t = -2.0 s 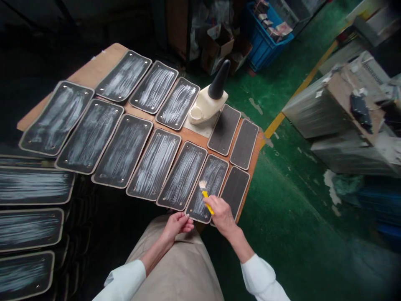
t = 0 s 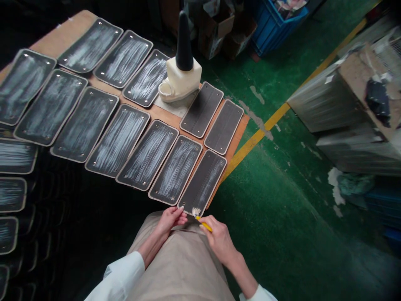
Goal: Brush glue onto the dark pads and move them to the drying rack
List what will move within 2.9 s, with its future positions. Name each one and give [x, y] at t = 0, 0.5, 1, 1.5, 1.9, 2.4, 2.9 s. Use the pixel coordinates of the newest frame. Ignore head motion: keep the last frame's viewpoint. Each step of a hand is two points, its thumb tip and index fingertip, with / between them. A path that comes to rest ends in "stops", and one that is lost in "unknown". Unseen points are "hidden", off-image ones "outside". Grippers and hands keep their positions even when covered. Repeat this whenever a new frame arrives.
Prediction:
yellow-handled glue brush: [202, 221] [223, 171] [198, 206] [208, 187] [200, 187] [213, 166] [201, 196]
right hand: [202, 227]/[198, 225] [225, 175]/[222, 171] [199, 214]/[194, 209] [211, 191]/[208, 188] [200, 194]/[197, 189] [217, 169]/[214, 166] [204, 198]/[200, 195]

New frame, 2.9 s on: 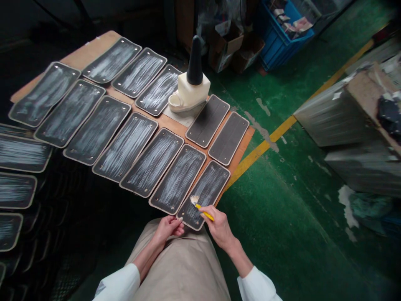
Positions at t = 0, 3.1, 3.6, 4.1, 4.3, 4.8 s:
yellow-handled glue brush: [201, 209] [177, 100] [186, 106] [234, 108] [236, 100] [235, 96]
dark pad with tan border: [204, 195] [215, 171] stops
right hand: [205, 212]/[201, 208] [174, 95]/[184, 101] [188, 102]/[194, 110] [236, 106]/[239, 108] [236, 102]/[235, 100] [233, 98]/[230, 95]

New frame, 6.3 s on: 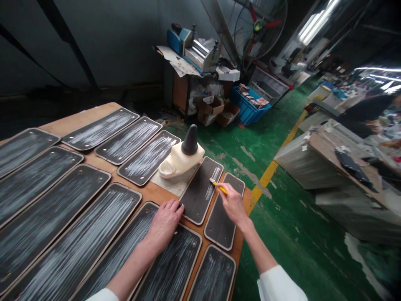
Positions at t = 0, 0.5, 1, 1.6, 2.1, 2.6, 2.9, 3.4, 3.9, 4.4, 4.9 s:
yellow-handled glue brush: [219, 187] [216, 190] [214, 178] [211, 181] [203, 188] [205, 180] [190, 223] [206, 228] [252, 191] [241, 253] [244, 195]
left hand: [178, 215]/[185, 208] [177, 215]/[185, 208] [177, 217]/[183, 209] [176, 217]/[182, 210] [176, 217]/[180, 211] [175, 217]/[180, 213] [175, 217]/[179, 214] [176, 221]/[182, 215] [209, 245]/[214, 240] stops
right hand: [220, 190]/[215, 186] [218, 194]/[214, 191] [214, 182]/[211, 179] [212, 185]/[209, 181] [203, 192]/[199, 189] [204, 185]/[201, 182] [193, 226]/[187, 222] [211, 231]/[207, 226] [252, 195]/[249, 191] [245, 259]/[238, 255] [244, 202]/[240, 199]

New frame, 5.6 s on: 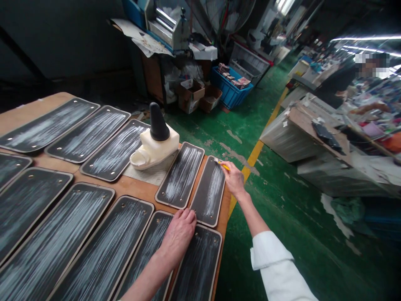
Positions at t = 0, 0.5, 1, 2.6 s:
yellow-handled glue brush: [222, 165] [208, 223] [220, 165] [133, 153]
left hand: [193, 225]/[196, 221] [193, 227]/[195, 223] [192, 226]/[195, 219] [122, 251]/[136, 243]
right hand: [222, 168]/[219, 166] [211, 228]/[206, 226] [220, 168]/[218, 166] [131, 156]/[129, 153]

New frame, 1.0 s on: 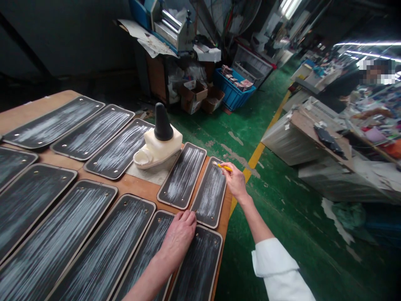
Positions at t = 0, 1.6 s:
yellow-handled glue brush: [223, 166] [138, 153]
left hand: [194, 227]/[197, 219] [125, 249]/[138, 241]
right hand: [223, 170]/[220, 167] [136, 156]/[134, 152]

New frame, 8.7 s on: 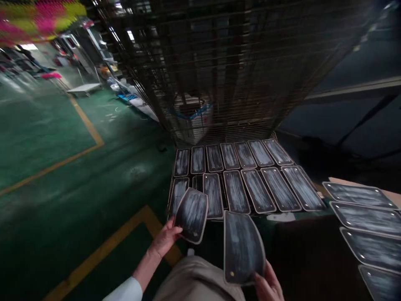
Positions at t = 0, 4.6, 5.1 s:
left hand: [182, 228]/[186, 213] [255, 227]/[254, 223] [374, 246]/[356, 237]

